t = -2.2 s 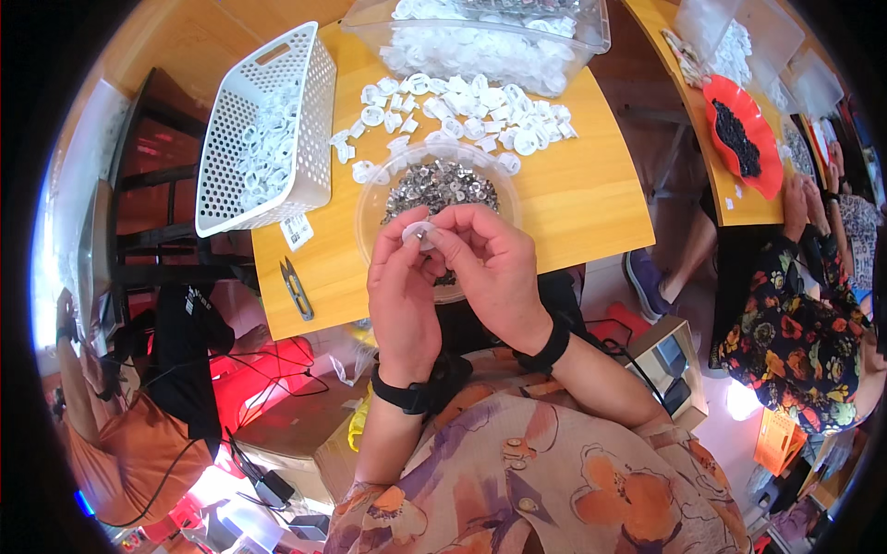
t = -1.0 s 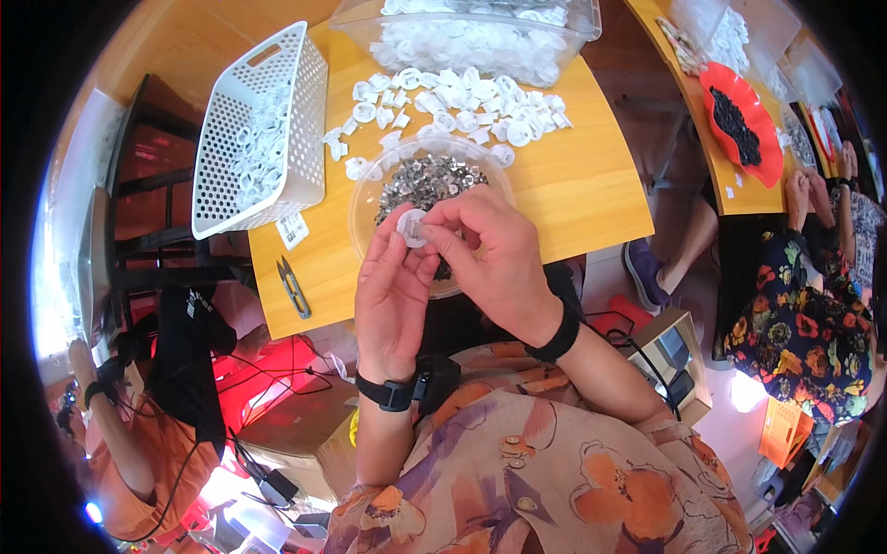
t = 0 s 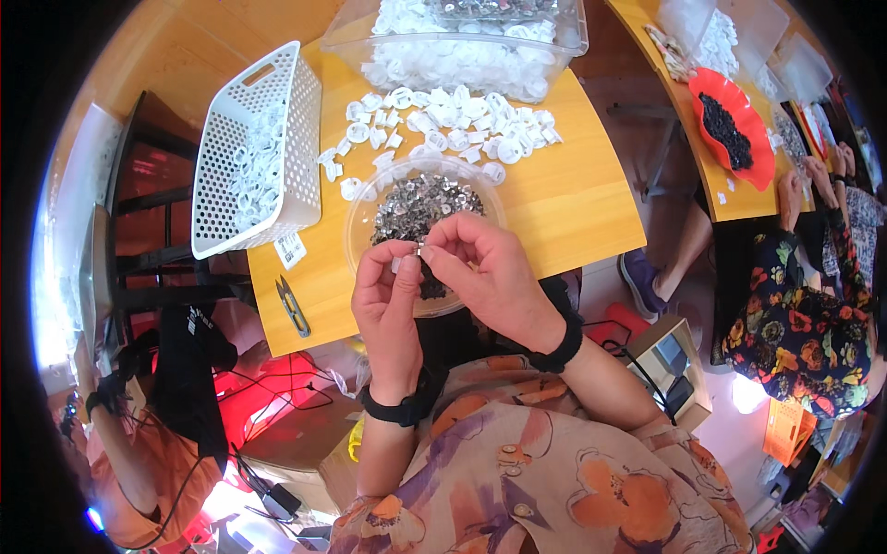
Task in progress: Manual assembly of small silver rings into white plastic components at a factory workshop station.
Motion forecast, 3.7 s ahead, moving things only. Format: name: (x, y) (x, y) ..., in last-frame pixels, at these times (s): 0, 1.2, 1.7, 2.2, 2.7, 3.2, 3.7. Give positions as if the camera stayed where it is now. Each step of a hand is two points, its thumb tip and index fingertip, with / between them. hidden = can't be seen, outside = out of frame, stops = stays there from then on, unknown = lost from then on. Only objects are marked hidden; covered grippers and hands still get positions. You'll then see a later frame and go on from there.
white round plastic component: (401, 265) (389, 267) (414, 261) (425, 267) (420, 256) stops
small silver metal ring clip: (419, 249) (435, 268) (416, 251) (422, 236) (424, 252) hidden hidden
left hand: (409, 261)/(408, 247) (416, 270)/(412, 265) (406, 261)/(406, 252) (404, 257)/(418, 240) (395, 258)/(408, 229) (397, 263)/(407, 240) (397, 263)/(409, 240)
right hand: (431, 255)/(435, 252) (449, 252)/(453, 263) (433, 260)/(431, 254) (435, 256)/(441, 249) (441, 264)/(448, 256) (443, 275)/(447, 268) (450, 270)/(446, 254)

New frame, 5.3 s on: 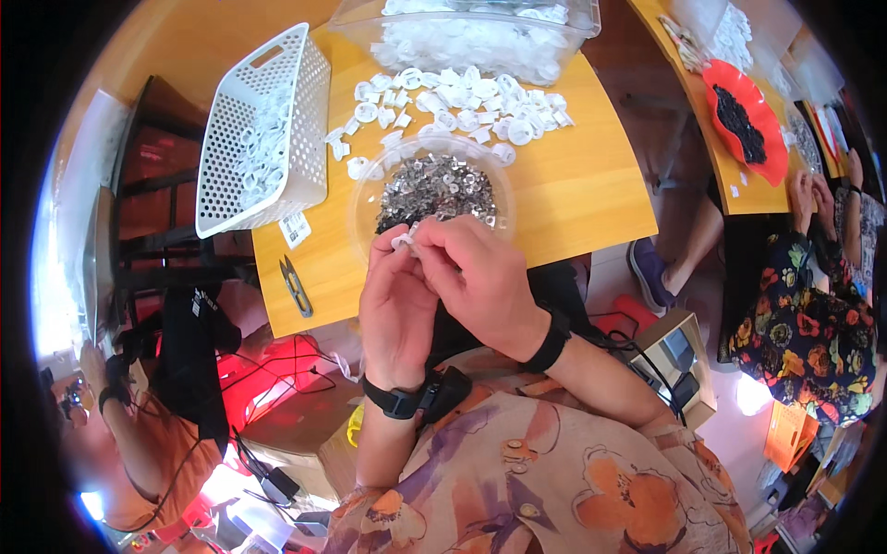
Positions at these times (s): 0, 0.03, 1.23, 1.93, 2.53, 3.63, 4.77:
white round plastic component: (405, 241) (404, 242) (348, 260) (378, 251) (383, 253) (388, 253) (428, 275)
left hand: (395, 252)/(402, 228) (395, 251)/(402, 228) (320, 274)/(339, 238) (348, 263)/(362, 229) (354, 259)/(370, 231) (354, 250)/(376, 229) (422, 255)/(422, 252)
right hand: (427, 243)/(431, 235) (427, 244)/(430, 235) (339, 519)/(327, 502) (328, 532)/(355, 501) (476, 234)/(477, 239) (471, 231)/(473, 233) (446, 252)/(448, 245)

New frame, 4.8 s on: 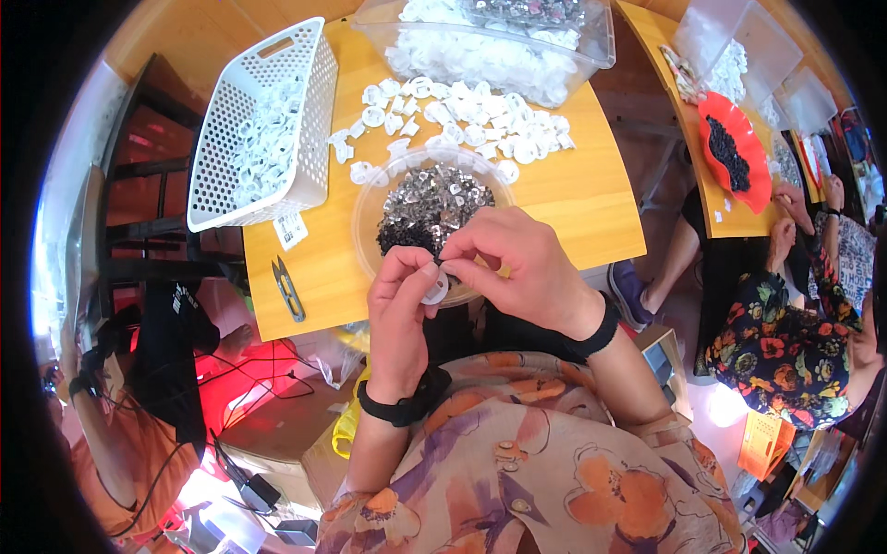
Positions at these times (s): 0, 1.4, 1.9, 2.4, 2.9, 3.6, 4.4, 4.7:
white round plastic component: (432, 287) (425, 262) (418, 270) (420, 256) hidden hidden hidden hidden
white round plastic component: (507, 172) (507, 172) (507, 172) (507, 172) (507, 172) (521, 177) (448, 254) (460, 252)
left hand: (428, 266)/(428, 264) (412, 275)/(416, 245) (414, 289)/(408, 261) (413, 261)/(409, 241) (342, 224)/(379, 205) (421, 265)/(428, 250) (429, 257)/(431, 259) (435, 264)/(437, 259)
right hand: (455, 265)/(459, 259) (442, 272)/(454, 268) (432, 280)/(438, 270) (445, 275)/(442, 253) (539, 175)/(535, 153) (529, 174)/(535, 173) (477, 238)/(468, 236) (474, 238)/(468, 238)

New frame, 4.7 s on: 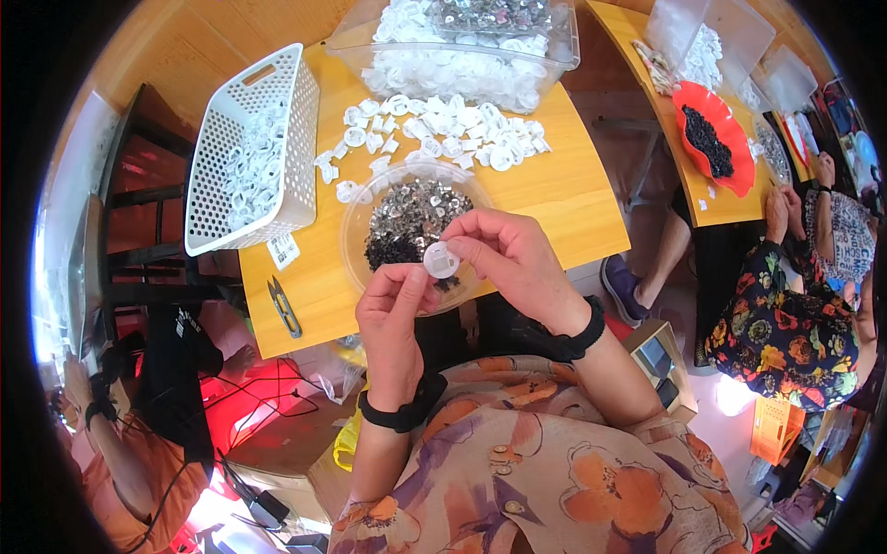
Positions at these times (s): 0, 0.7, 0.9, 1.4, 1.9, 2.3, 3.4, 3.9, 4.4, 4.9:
white round plastic component: (441, 259) (393, 267) (394, 268) (396, 267) (397, 267) (421, 252) (399, 260) (432, 263) (447, 272) (440, 272)
small silver metal ring clip: hidden hidden hidden hidden hidden (452, 194) (422, 225) (429, 243) (442, 248) (430, 246)
left hand: (419, 273)/(421, 268) (374, 272)/(377, 244) (375, 273)/(379, 244) (379, 272)/(384, 245) (381, 272)/(386, 246) (419, 252)/(418, 233) (390, 256)/(391, 240) (419, 248)/(424, 246) (428, 256)/(436, 251) (422, 251)/(433, 248)
right hand: (454, 245)/(449, 246) (480, 230)/(477, 229) (466, 233)/(467, 235) (452, 207)/(446, 213) (452, 207)/(448, 209) (465, 206)/(464, 207) (434, 227)/(433, 223) (440, 242)/(431, 237) (447, 238)/(441, 235) (440, 241)/(440, 238)

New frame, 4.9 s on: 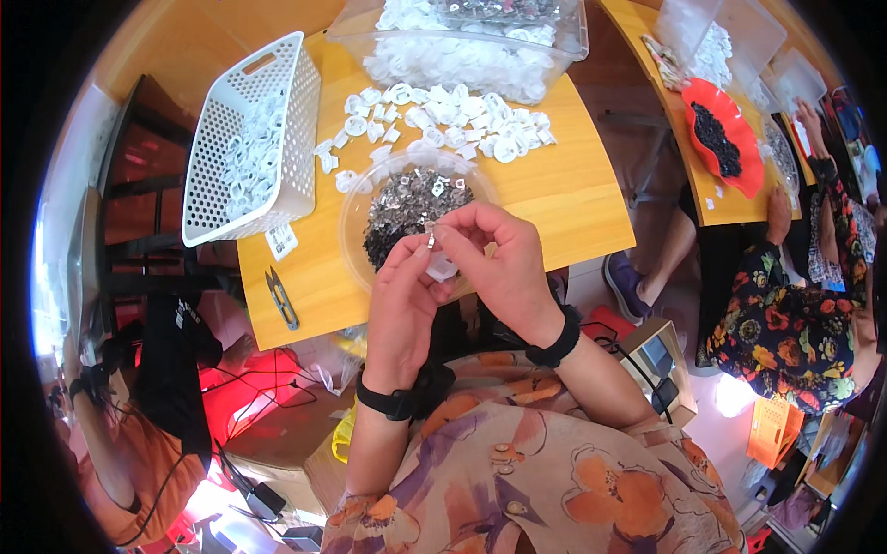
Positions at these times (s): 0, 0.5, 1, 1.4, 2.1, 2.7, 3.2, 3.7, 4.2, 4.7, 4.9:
white round plastic component: (441, 265) (433, 272) (420, 275) (419, 276) (417, 276) (415, 276) (405, 278) (428, 298) (425, 309) (419, 319) (419, 318)
left hand: (423, 243)/(434, 240) (422, 250)/(421, 253) (402, 252)/(409, 255) (398, 251)/(408, 253) (397, 254)/(406, 256) (395, 252)/(406, 256) (388, 261)/(393, 255) (425, 267)/(430, 270) (428, 274)/(442, 282) (426, 288)/(435, 302) (424, 282)/(436, 303)
right hand: (442, 232)/(442, 230) (600, 282)/(588, 346) (766, 422)/(713, 469) (751, 449)/(697, 477) (756, 462)/(701, 489) (753, 447)/(720, 473) outside (488, 262)/(488, 249) (463, 273)/(449, 266) (464, 283)/(452, 281) (466, 283)/(449, 278)

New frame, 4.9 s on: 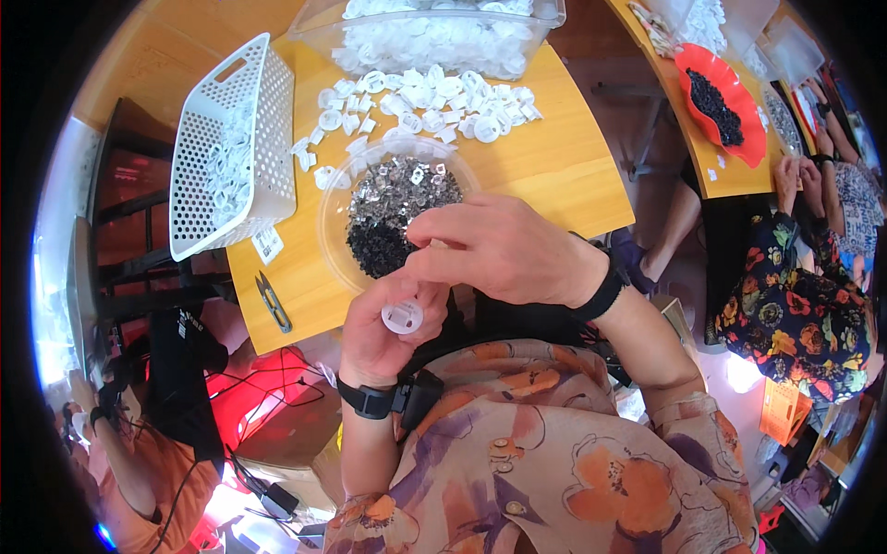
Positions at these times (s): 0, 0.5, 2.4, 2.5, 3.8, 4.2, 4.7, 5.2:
white round plastic component: (402, 316) (415, 307) (419, 249) (419, 250) (411, 246) stops
left hand: (404, 278)/(418, 299) (411, 261)/(423, 295) (410, 267)/(399, 236) (408, 265)/(399, 235) (400, 251)/(404, 230) (395, 257)/(399, 232) (404, 254)/(407, 223) (398, 254)/(399, 230)
right hand: (446, 277)/(426, 274) (442, 271)/(446, 261) (439, 250)/(434, 238) (436, 248)/(431, 238) (420, 252)/(423, 240) (421, 256)/(423, 244) stops

